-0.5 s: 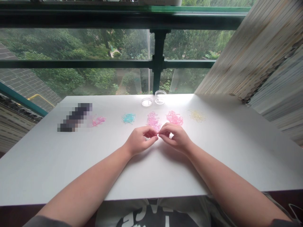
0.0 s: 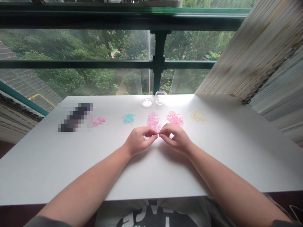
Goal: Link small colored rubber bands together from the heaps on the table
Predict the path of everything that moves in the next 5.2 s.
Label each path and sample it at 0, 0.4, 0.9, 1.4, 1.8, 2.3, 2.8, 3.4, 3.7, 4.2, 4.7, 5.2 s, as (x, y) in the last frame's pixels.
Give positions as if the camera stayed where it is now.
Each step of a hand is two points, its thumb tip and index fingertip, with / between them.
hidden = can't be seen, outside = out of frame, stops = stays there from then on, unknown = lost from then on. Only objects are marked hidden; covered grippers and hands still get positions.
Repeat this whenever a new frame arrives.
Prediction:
small pink rubber band: (158, 135) (158, 135) (158, 135) (158, 135) (157, 135) (157, 134) (157, 133) (158, 133) (158, 133) (178, 119) stops
right hand: (161, 136)/(160, 137) (162, 136)/(160, 137) (161, 138)/(160, 138) (161, 137)/(160, 138) (162, 137)/(160, 138) (162, 136)/(161, 137) (162, 136)/(161, 137) (163, 135)/(161, 136) (163, 134)/(161, 136) (180, 120)/(177, 122) stops

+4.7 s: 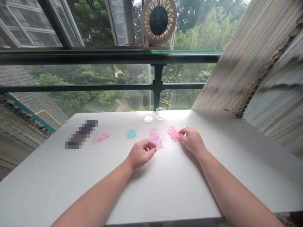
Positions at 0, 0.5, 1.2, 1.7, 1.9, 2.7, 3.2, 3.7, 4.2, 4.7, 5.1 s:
small pink rubber band: hidden hidden hidden hidden hidden hidden hidden hidden (105, 133) (131, 137) (165, 141)
left hand: (155, 149)/(156, 149) (156, 151)/(157, 150) (155, 151)/(157, 150) (155, 150)/(156, 150) (155, 151)/(156, 150) (127, 139)/(127, 138) (106, 138)/(106, 136) (97, 136)/(98, 133) (104, 133)/(103, 130) (132, 137)/(130, 136) (165, 144)/(162, 141)
right hand: (181, 134)/(179, 135) (181, 134)/(179, 135) (184, 133)/(180, 132) (185, 136)/(176, 130) (184, 136)/(176, 127) (174, 138)/(174, 140) (174, 140)/(173, 142) (174, 140)/(173, 142) (172, 141)/(172, 144) (169, 144)/(169, 147) (167, 146)/(167, 144)

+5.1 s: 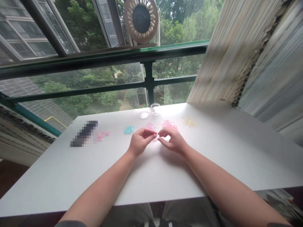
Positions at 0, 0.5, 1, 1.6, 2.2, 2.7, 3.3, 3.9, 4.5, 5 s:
small pink rubber band: (157, 134) (155, 140) stops
left hand: (156, 137)/(154, 134) (156, 143)/(154, 140) (156, 144)/(154, 140) (155, 143)/(156, 140) (155, 142)/(155, 141) (155, 142)/(155, 140) (154, 141)/(155, 142) (152, 139)/(152, 140) (155, 144)/(156, 140) (154, 142)/(154, 142)
right hand: (160, 139)/(159, 137) (158, 141)/(158, 141) (158, 143)/(157, 142) (159, 142)/(157, 141) (159, 143)/(158, 144) (159, 143)/(159, 143) (160, 141)/(159, 143) (161, 139)/(161, 140) (159, 142)/(159, 143) (160, 142)/(160, 143)

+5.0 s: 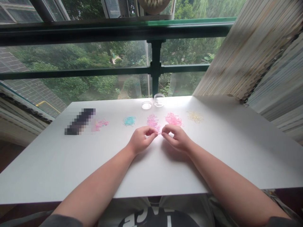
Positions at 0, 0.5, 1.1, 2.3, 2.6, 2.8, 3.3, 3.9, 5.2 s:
small pink rubber band: (160, 134) (159, 136) (160, 136) (159, 135) (160, 135) (161, 133) (160, 134) (177, 121) (179, 115)
right hand: (164, 135)/(164, 137) (160, 137)/(161, 138) (161, 139)/(163, 138) (161, 137)/(162, 137) (161, 136)/(162, 137) (164, 132)/(165, 134) (163, 135)/(162, 135) (180, 122)/(178, 123) (184, 120)/(178, 116)

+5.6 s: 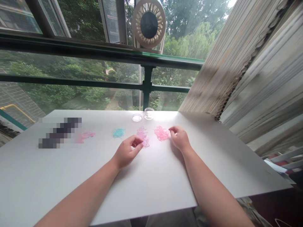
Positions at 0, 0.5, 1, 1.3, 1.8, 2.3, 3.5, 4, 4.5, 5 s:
small dark pink rubber band: hidden hidden hidden hidden hidden (89, 134) (148, 144) (150, 145) (150, 146) (151, 147)
left hand: (142, 145)/(142, 144) (145, 148)/(143, 153) (143, 137)/(142, 138) (100, 135)/(101, 135) (92, 138)/(92, 138) (89, 136)/(90, 135) (148, 144)/(146, 142) (149, 145)/(148, 143) (149, 148)/(153, 146) (148, 150)/(151, 152)
right hand: (172, 131)/(169, 132) (158, 139)/(165, 144) (159, 140)/(165, 145) (158, 140)/(164, 145) (158, 139)/(164, 144) (158, 140)/(164, 144) (149, 149)/(152, 150) (152, 150)/(153, 151) (154, 150)/(155, 151) (155, 150)/(157, 150)

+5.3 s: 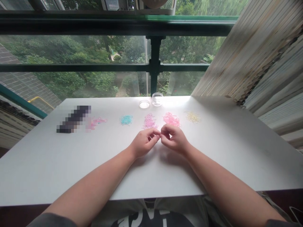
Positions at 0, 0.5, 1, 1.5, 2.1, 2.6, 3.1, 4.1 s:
right hand: (163, 137)/(165, 138) (163, 137)/(166, 137) (164, 136)/(162, 133) (162, 136)/(162, 136) (163, 136)/(162, 138) (162, 136)/(160, 137) (162, 135)/(160, 136) (162, 134)/(160, 134)

